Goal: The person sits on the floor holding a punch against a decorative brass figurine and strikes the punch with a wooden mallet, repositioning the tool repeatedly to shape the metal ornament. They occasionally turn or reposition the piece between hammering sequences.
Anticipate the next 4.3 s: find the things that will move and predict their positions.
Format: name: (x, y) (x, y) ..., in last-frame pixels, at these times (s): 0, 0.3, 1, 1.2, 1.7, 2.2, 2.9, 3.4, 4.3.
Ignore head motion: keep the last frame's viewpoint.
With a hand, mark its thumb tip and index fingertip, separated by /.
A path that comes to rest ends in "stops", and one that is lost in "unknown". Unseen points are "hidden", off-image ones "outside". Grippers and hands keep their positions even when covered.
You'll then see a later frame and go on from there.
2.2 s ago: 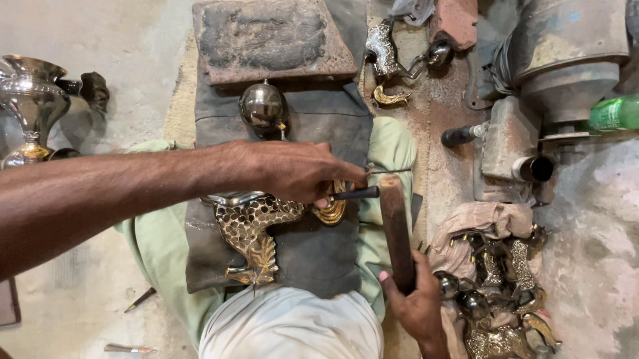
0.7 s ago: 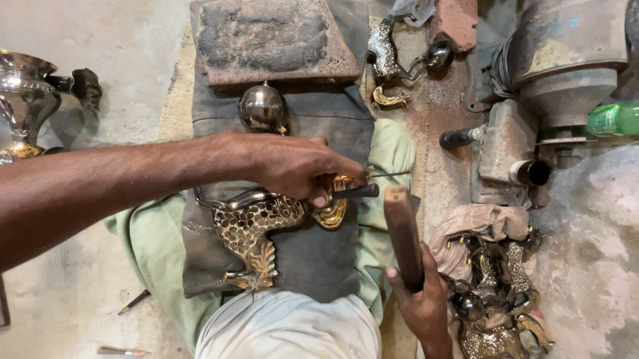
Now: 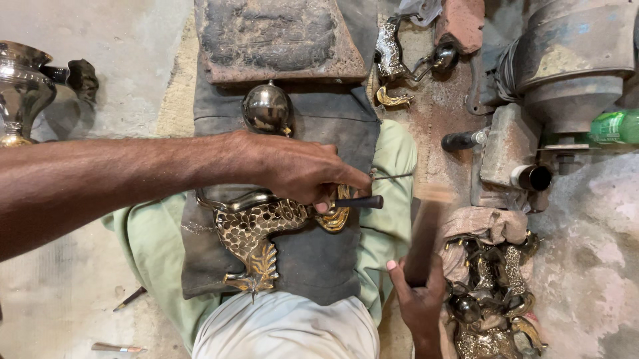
wooden mallet stick: (425, 235) (452, 244) (472, 249) (462, 247) (473, 258) (408, 246) (431, 260) (402, 253) (417, 261)
left hand: (329, 212)/(362, 199) (326, 212)/(364, 202) (327, 211)/(373, 199) (326, 211)/(368, 199) (326, 209)/(375, 200) (327, 204)/(376, 200) (327, 212)/(378, 202) (327, 205)/(367, 203) (327, 204)/(352, 204)
right hand: (395, 263)/(412, 255) (394, 266)/(407, 262) (406, 265)/(424, 255) (407, 266)/(426, 254) (397, 271)/(417, 261) (384, 277)/(407, 263) (381, 284)/(402, 274) (381, 288)/(404, 273) (385, 291)/(405, 282)

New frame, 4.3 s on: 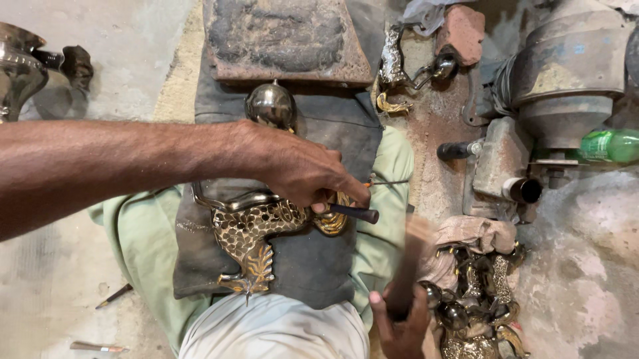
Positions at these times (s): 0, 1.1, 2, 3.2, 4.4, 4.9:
wooden mallet stick: (407, 267) (458, 265) (392, 232) (444, 222) (379, 223) (395, 201)
dark metal punch: (354, 212) (353, 203) (359, 164) (309, 200) (304, 213) hidden
left hand: (324, 207)/(348, 209) (325, 212)/(348, 199) (330, 174)/(369, 164) (290, 216)/(312, 196) (273, 221)/(322, 207) unknown
right hand: (375, 296)/(395, 287) (393, 280)/(413, 267) (366, 267)/(382, 251) (389, 249)/(399, 238) (383, 257)/(401, 236) (366, 239)/(383, 233)

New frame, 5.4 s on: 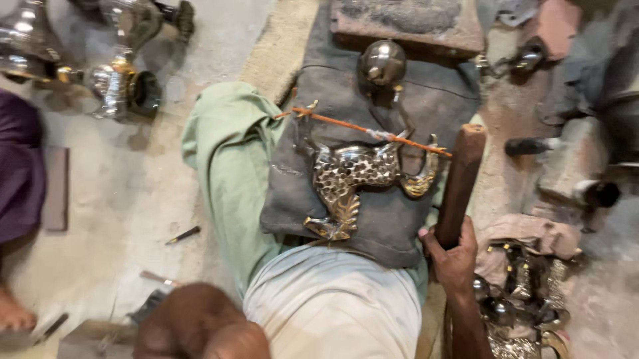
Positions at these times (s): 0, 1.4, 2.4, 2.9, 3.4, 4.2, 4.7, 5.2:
wooden mallet stick: (459, 185) (445, 147) (476, 159) (442, 154) (462, 168) (437, 101) (417, 156) (353, 199)
dark metal punch: hidden (313, 188) (321, 185) (333, 175) (323, 186) (316, 179) (303, 186) hidden
right hand: (421, 225)/(441, 218) (478, 165)/(479, 141) (501, 174)/(500, 143) (488, 176)/(482, 143) (493, 179)/(485, 142) (470, 164)/(480, 140) (475, 185)/(476, 129) (430, 205)/(383, 151)

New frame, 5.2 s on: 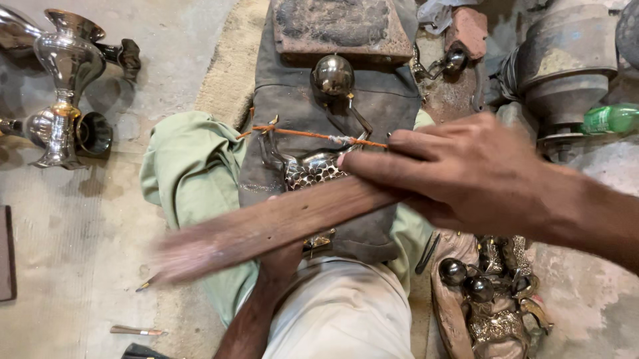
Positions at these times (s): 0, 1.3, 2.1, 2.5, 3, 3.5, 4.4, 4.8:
wooden mallet stick: (324, 204) (313, 195) (308, 198) (337, 190) (286, 201) (325, 201) (310, 210) (299, 228)
left hand: (301, 213)/(277, 198) (293, 206)/(275, 191) (293, 207)/(279, 193) (292, 208)/(270, 196) (293, 209)/(274, 195) (297, 215)/(275, 198) (293, 221)/(275, 204) (288, 221)/(273, 203)
right hand: (396, 198)/(344, 154) (367, 181)/(318, 154) (361, 190)/(323, 160) (371, 197)/(330, 160) (344, 180)/(314, 147) (357, 188)/(346, 153) (351, 188)/(341, 165) (340, 190)/(336, 166)

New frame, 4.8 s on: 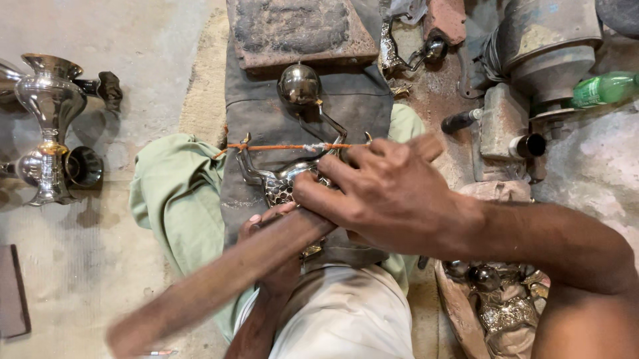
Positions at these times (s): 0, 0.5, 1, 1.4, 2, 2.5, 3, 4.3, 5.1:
wooden mallet stick: (285, 239) (320, 206) (309, 215) (322, 201) (275, 231) (301, 215) (342, 142) (347, 98) (326, 142)
left hand: (281, 231)/(265, 214) (284, 229)/(262, 215) (292, 238)/(265, 216) (286, 226)/(273, 216) (290, 227)/(266, 215) (287, 220)/(249, 213) (293, 197)/(293, 160) (288, 193)/(296, 157) (291, 189)/(295, 166)
right hand: (322, 197)/(316, 174) (326, 194)/(314, 174) (331, 188)/(322, 168) (338, 176)/(333, 159) (309, 191)/(303, 170) (318, 194)/(317, 176) (372, 201)/(380, 148) (378, 157)/(366, 119) (379, 163)/(371, 135)

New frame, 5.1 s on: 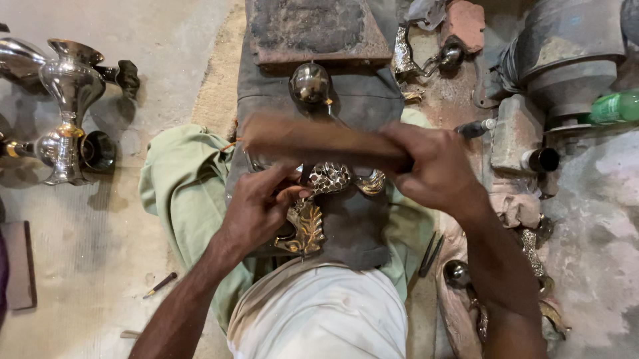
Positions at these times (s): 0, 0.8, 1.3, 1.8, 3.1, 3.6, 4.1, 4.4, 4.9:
wooden mallet stick: (334, 143) (329, 146) (310, 148) (318, 153) (251, 175) (310, 143) (386, 100) (328, 159) (339, 153)
dark metal punch: (304, 176) (268, 189) (276, 190) (271, 200) (269, 205) (263, 185) (296, 183) stops
left hand: (297, 186)/(302, 164) (285, 199)/(258, 170) (285, 196)/(267, 170) (285, 202)/(258, 185) (288, 205)/(266, 195) (280, 200)/(259, 171) (291, 198)/(296, 167) (289, 197)/(294, 166) (286, 196)/(297, 162)
right hand: (385, 167)/(380, 138) (385, 165)/(382, 135) (360, 142)/(342, 118) (353, 142)/(335, 113) (331, 160)/(311, 128) (367, 167)/(352, 126) (374, 186)/(375, 147) (391, 185)/(377, 138) (394, 186)/(379, 141)

